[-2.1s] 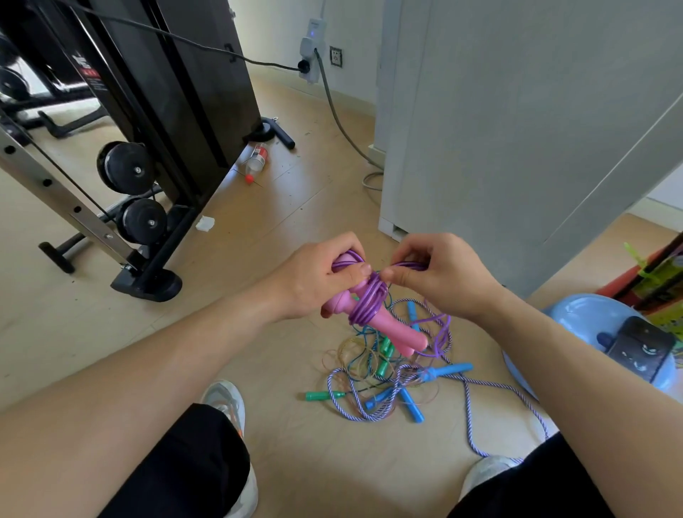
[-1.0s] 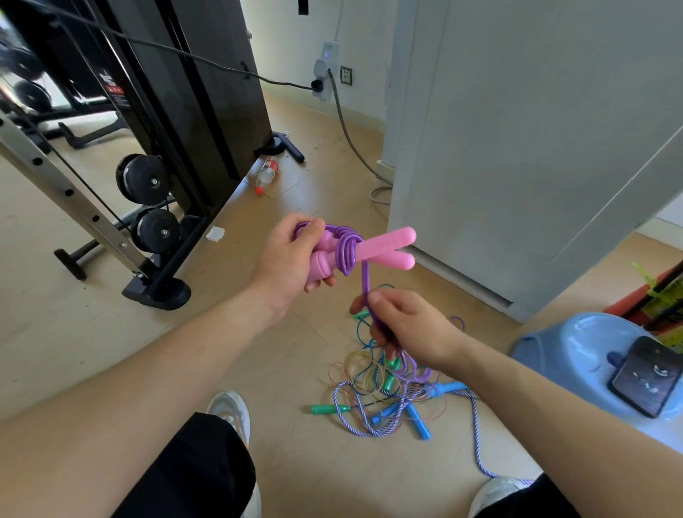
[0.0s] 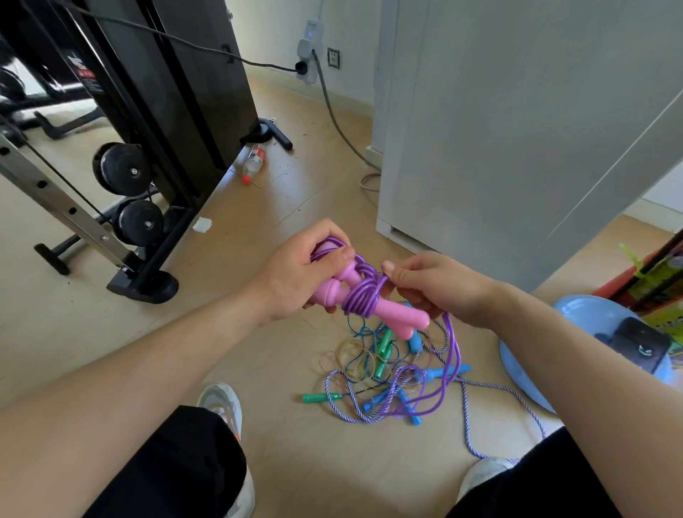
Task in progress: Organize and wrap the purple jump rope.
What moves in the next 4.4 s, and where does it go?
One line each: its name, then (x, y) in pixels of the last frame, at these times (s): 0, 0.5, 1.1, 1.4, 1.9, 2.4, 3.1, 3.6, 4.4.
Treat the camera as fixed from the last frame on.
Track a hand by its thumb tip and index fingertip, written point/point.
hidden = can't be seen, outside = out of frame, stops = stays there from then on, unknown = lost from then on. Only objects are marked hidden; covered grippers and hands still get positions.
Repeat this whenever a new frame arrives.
purple jump rope with pink handles: (364, 294) (348, 324) (341, 325) (335, 334) (336, 276) (315, 241) (313, 258) (365, 312) (316, 240)
left hand: (351, 249)/(346, 255) (355, 281)/(343, 282) (370, 332)/(342, 279) (365, 339)/(340, 289) (351, 252)/(319, 234) (313, 211)/(277, 210) (329, 239)/(289, 222) (392, 292)/(346, 261) (301, 203)/(276, 212)
right hand: (379, 265)/(383, 301) (356, 282)/(371, 311) (371, 283)/(408, 302) (364, 289)/(396, 322) (373, 276)/(380, 306) (329, 301)/(319, 317) (376, 299)/(367, 287) (389, 267)/(397, 278) (333, 300)/(327, 312)

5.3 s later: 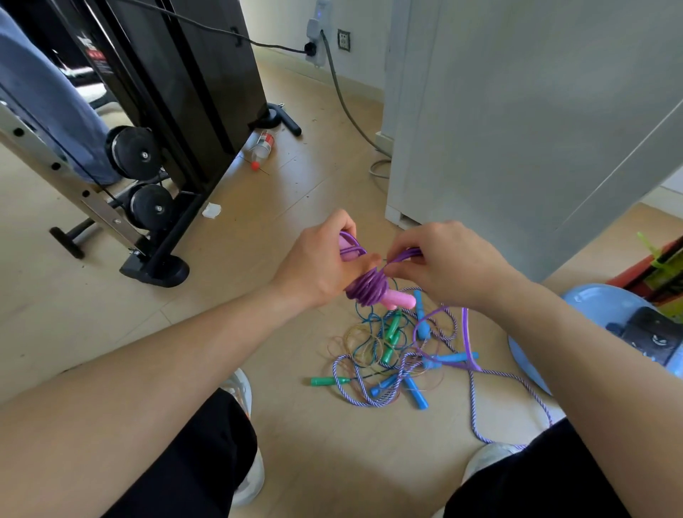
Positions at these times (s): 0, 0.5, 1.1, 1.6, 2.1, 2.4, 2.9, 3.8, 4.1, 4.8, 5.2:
purple jump rope with pink handles: (366, 284) (374, 281) (351, 240) (338, 249) (360, 271) (355, 287) (362, 302) (364, 298) (339, 262) (362, 294) (381, 320)
left hand: (381, 255)/(347, 244) (388, 248)/(355, 235) (337, 197)/(313, 207) (341, 211)/(308, 205) (364, 231)/(335, 222) (368, 252)/(340, 234) (379, 285)/(365, 260) (385, 325)/(368, 287) (365, 282)/(343, 257) (384, 319)/(365, 283) (412, 347)/(382, 301)
right hand: (382, 266)/(387, 262) (390, 255)/(416, 282) (376, 253)/(383, 286) (366, 252)/(383, 277) (392, 255)/(399, 268) (380, 260)/(385, 277) (374, 259)/(384, 277) (380, 251)/(387, 275) (399, 242)/(401, 261) (400, 259)/(407, 282) (391, 268)/(402, 292)

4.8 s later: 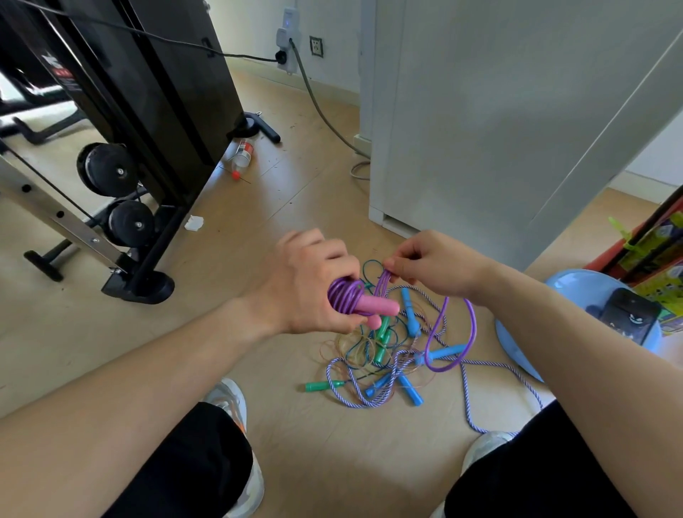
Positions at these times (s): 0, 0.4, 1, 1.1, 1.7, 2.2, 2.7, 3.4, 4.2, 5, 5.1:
purple jump rope with pink handles: (346, 296) (366, 320) (369, 333) (363, 325) (332, 288) (336, 283) (339, 295) (329, 322) (333, 323) (363, 349) (357, 359)
left hand: (369, 319)/(348, 285) (397, 345)/(366, 301) (365, 305)/(366, 297) (350, 292)/(367, 284) (357, 261)/(310, 217) (349, 236)/(328, 243) (352, 288)/(352, 243) (348, 299)/(347, 275) (342, 287)/(336, 287) (360, 310)/(363, 296) (363, 320)/(366, 292)
right hand: (381, 259)/(389, 281) (373, 269)/(385, 291) (381, 297)/(370, 310) (367, 289)/(368, 303) (360, 252)/(364, 271) (359, 253)/(363, 272) (356, 275)/(362, 291) (365, 287)/(353, 287) (351, 278)/(338, 273) (400, 233)/(377, 230) (393, 230)/(377, 238)

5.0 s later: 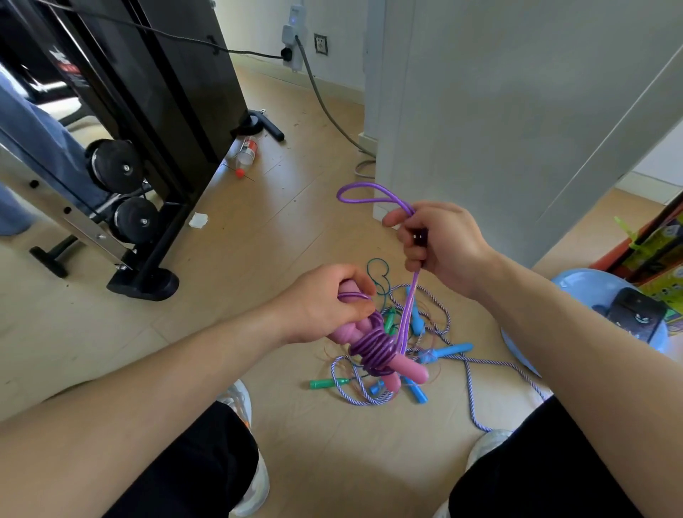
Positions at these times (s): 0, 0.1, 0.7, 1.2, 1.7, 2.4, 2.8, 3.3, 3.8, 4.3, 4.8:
purple jump rope with pink handles: (374, 346) (367, 356) (365, 350) (363, 357) (348, 343) (349, 289) (341, 260) (346, 277) (328, 220) (351, 288) (351, 274)
left hand: (371, 306)/(373, 293) (373, 317)/(376, 289) (373, 293)/(369, 297) (379, 303)/(378, 300) (364, 344)/(360, 295) (346, 288)/(341, 261) (344, 257)/(331, 236) (341, 270)/(341, 251) (318, 212)/(312, 207) (347, 293)/(339, 260) (346, 271)/(333, 243)
right hand: (410, 230)/(387, 227) (403, 227)/(387, 235) (396, 188)/(386, 228) (398, 183)/(397, 205) (391, 190)/(396, 208) (421, 238)/(413, 235) (392, 280)/(371, 255) (386, 258)/(347, 240) (360, 266)/(362, 294) (372, 275)/(376, 274) (386, 279)/(384, 276)

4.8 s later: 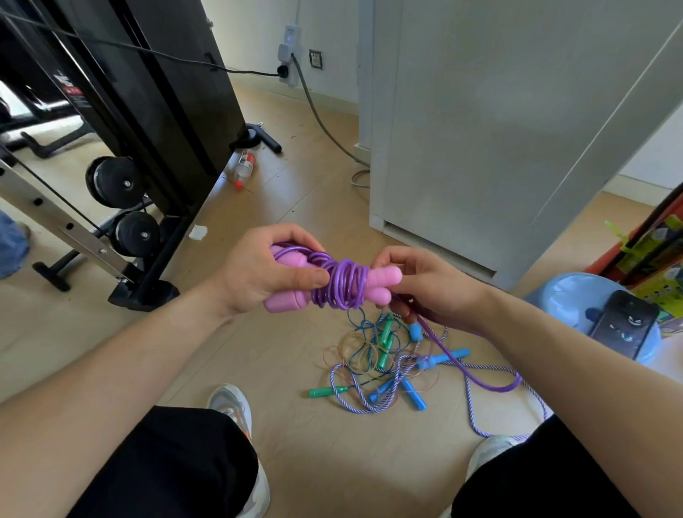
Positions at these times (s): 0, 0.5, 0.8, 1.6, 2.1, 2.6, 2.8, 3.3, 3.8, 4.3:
purple jump rope with pink handles: (341, 284) (326, 251) (332, 270) (359, 303) (370, 305) (361, 324) (369, 336) (382, 323) (364, 297) (360, 282)
left hand: (335, 282)/(324, 255) (321, 244)/(298, 233) (332, 259)/(307, 246) (351, 276)/(347, 249) (360, 277)/(356, 254) (381, 316)/(361, 268) (398, 335)/(377, 273) (392, 310)/(373, 272) (367, 282)/(345, 247) (370, 268)/(343, 234)
right hand: (377, 287)/(375, 285) (373, 271)/(358, 264) (356, 303)/(361, 313) (349, 273)/(358, 300) (388, 243)/(376, 242) (367, 250)/(372, 266) (369, 244)/(380, 257) (383, 202)/(379, 241) (365, 244)/(364, 246) (375, 236)/(370, 249)

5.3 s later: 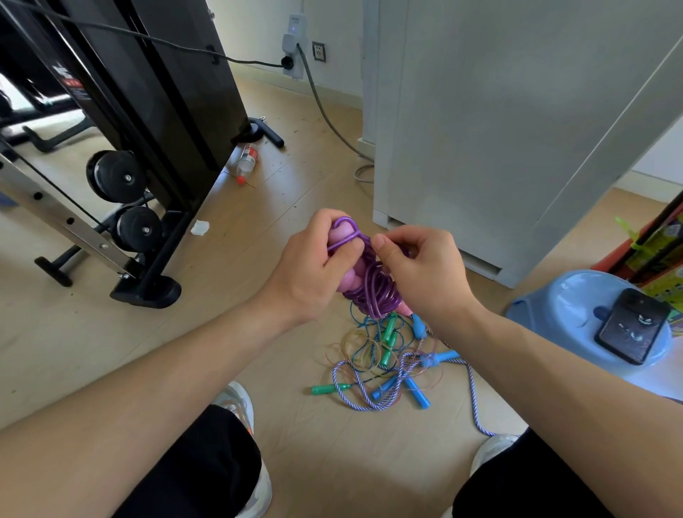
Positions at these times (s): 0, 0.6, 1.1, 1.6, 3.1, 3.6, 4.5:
purple jump rope with pink handles: (371, 284) (365, 291) (366, 297) (365, 299) (364, 295) (364, 288) (369, 283)
left hand: (357, 240)/(352, 234) (354, 231)/(349, 242) (357, 236)/(352, 248) (367, 244)/(353, 246) (357, 246)/(361, 244) (346, 242)/(353, 234) (347, 239)/(355, 228)
right hand: (377, 234)/(370, 248) (370, 240)/(362, 257) (368, 244)/(366, 261) (367, 255)/(365, 261) (369, 240)/(373, 261) (369, 241)/(368, 268) (371, 240)/(366, 238)

